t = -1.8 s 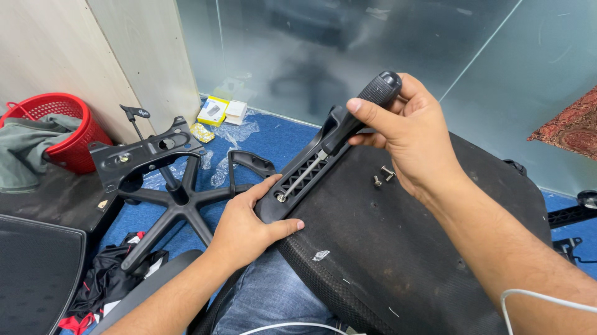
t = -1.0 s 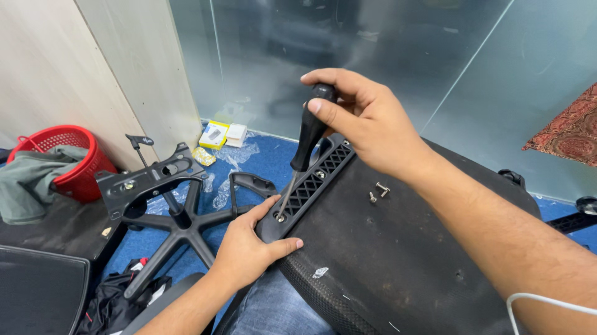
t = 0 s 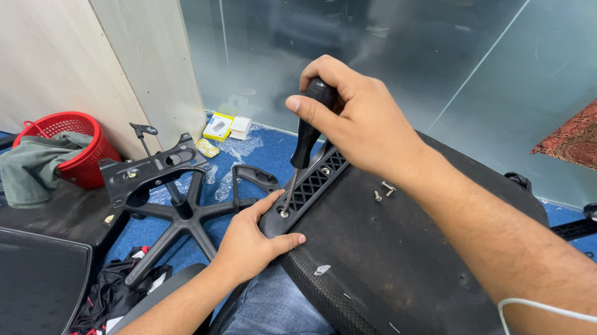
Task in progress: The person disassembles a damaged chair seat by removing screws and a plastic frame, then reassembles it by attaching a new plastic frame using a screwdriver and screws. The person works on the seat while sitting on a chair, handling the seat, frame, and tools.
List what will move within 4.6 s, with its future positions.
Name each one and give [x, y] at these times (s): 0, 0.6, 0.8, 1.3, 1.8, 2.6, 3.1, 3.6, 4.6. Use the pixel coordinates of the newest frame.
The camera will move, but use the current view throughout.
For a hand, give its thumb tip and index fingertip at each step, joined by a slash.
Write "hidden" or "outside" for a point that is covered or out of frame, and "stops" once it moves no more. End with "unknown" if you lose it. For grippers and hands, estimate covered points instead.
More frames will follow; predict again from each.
right hand: [299, 108]/[310, 98] [320, 108]/[295, 74] [324, 112]/[292, 77] [320, 111]/[309, 89] [312, 117]/[304, 93] [310, 130]/[289, 94] [307, 135]/[306, 94] [285, 123]/[320, 103] [302, 130]/[293, 85]

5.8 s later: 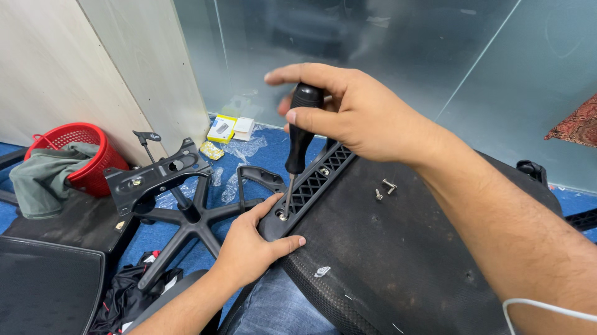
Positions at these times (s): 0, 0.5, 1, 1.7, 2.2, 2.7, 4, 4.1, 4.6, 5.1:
right hand: [289, 115]/[266, 85] [297, 115]/[290, 86] [291, 123]/[301, 92] [287, 117]/[280, 87] [291, 115]/[301, 100] [275, 112]/[292, 97] [267, 117]/[288, 101] [285, 115]/[283, 95] [265, 117]/[276, 107] [288, 132]/[278, 95]

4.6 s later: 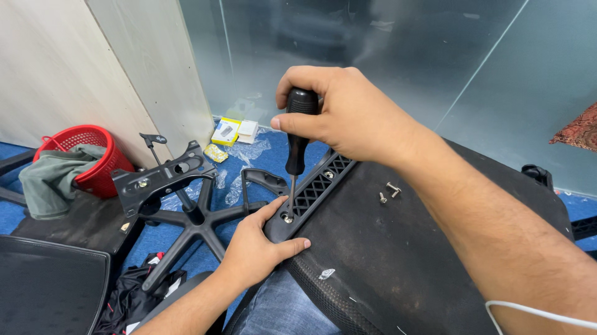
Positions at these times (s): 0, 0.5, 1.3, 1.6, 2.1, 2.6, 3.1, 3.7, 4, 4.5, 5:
black-handled screwdriver: [296, 152] [296, 148] [292, 152] [295, 149] [299, 147] [292, 150] [294, 149] [304, 150] [296, 150] [304, 149] [427, 218]
right hand: [274, 123]/[284, 113] [295, 137]/[287, 101] [288, 149]/[257, 94] [303, 140]/[280, 73] [306, 129]/[283, 83] [270, 127]/[269, 92] [282, 127]/[266, 79] [286, 118]/[306, 105] [279, 130]/[268, 101] [288, 104]/[316, 98] [419, 144]/[421, 158]

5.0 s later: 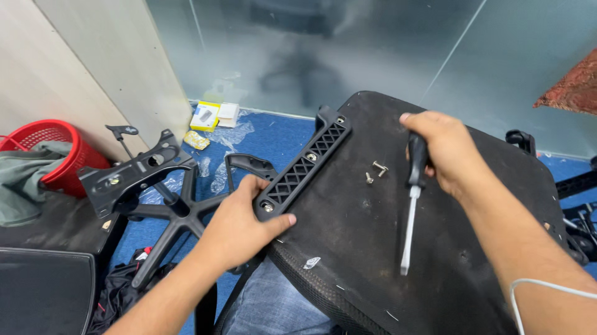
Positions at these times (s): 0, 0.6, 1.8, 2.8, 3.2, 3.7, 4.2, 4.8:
black-handled screwdriver: [414, 191] [446, 236] [440, 240] stops
black plastic lattice frame: [300, 169] [302, 179] [295, 181] [285, 185] [283, 188] [288, 194] [290, 195] [291, 191]
silver screw: [368, 178] [368, 178] hidden [381, 129] [376, 130] [367, 117] [363, 109] [360, 110]
left hand: [293, 220]/[267, 187] [312, 168]/[306, 169] [307, 153]/[312, 173] [338, 117]/[336, 136] [337, 131]/[333, 142] [343, 132]/[337, 136] [341, 140]/[332, 133] [333, 144]/[329, 132]
right hand: [403, 115]/[406, 130] [420, 168]/[425, 186] [377, 174]/[377, 170] [370, 137]/[367, 131] [373, 132]/[369, 127] [363, 122]/[360, 117] [353, 121]/[350, 117] [353, 119]/[346, 119]

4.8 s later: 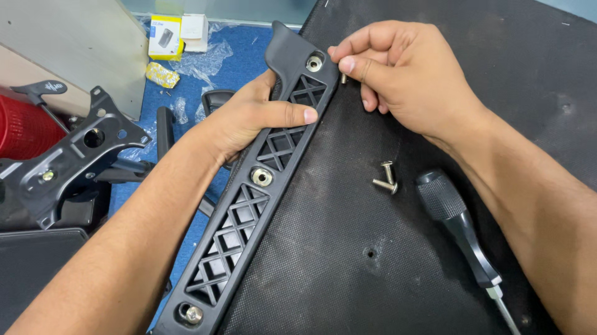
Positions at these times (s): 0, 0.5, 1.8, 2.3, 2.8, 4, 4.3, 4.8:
black-handled screwdriver: [477, 259] [477, 259] [477, 259] [477, 259] [477, 259] [477, 259] [477, 259] [474, 237]
black plastic lattice frame: [255, 188] [255, 192] [255, 190] [255, 189] [258, 187] [257, 166] [258, 162] [262, 152]
silver screw: [344, 76] [337, 67] [313, 67] [312, 70] [316, 68] [319, 50] stops
left hand: [309, 114]/[310, 76] [309, 116]/[311, 78] [309, 115]/[310, 83] [309, 114]/[308, 85] [314, 112]/[312, 83] [314, 43]/[322, 74] [318, 47]/[323, 73] [323, 52]/[330, 75]
right hand: [343, 62]/[332, 60] [341, 57]/[335, 50] [317, 66]/[316, 52] [321, 60]/[319, 57] [320, 65]/[322, 50] [417, 105]/[435, 100] [426, 130]/[436, 121] [404, 178]/[418, 141]

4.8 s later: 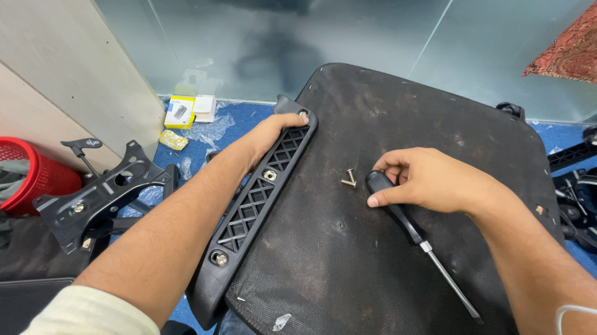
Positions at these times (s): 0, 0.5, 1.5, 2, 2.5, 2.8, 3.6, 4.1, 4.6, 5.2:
black-handled screwdriver: [422, 241] [422, 210] [318, 45] [311, 43] [321, 49] [310, 48] [306, 48] [296, 46] [293, 53] [304, 35]
black plastic lattice frame: [258, 193] [261, 185] [264, 192] [266, 193] [266, 192] [266, 192] [268, 190] [268, 188] [266, 189] [270, 175]
right hand: [367, 202]/[377, 178] [391, 159]/[391, 162] [342, 4]/[352, 1] [328, 7]/outside [329, 10]/[359, 2] [312, 15]/outside [306, 12]/outside [310, 12]/outside [307, 20]/outside [306, 5]/outside

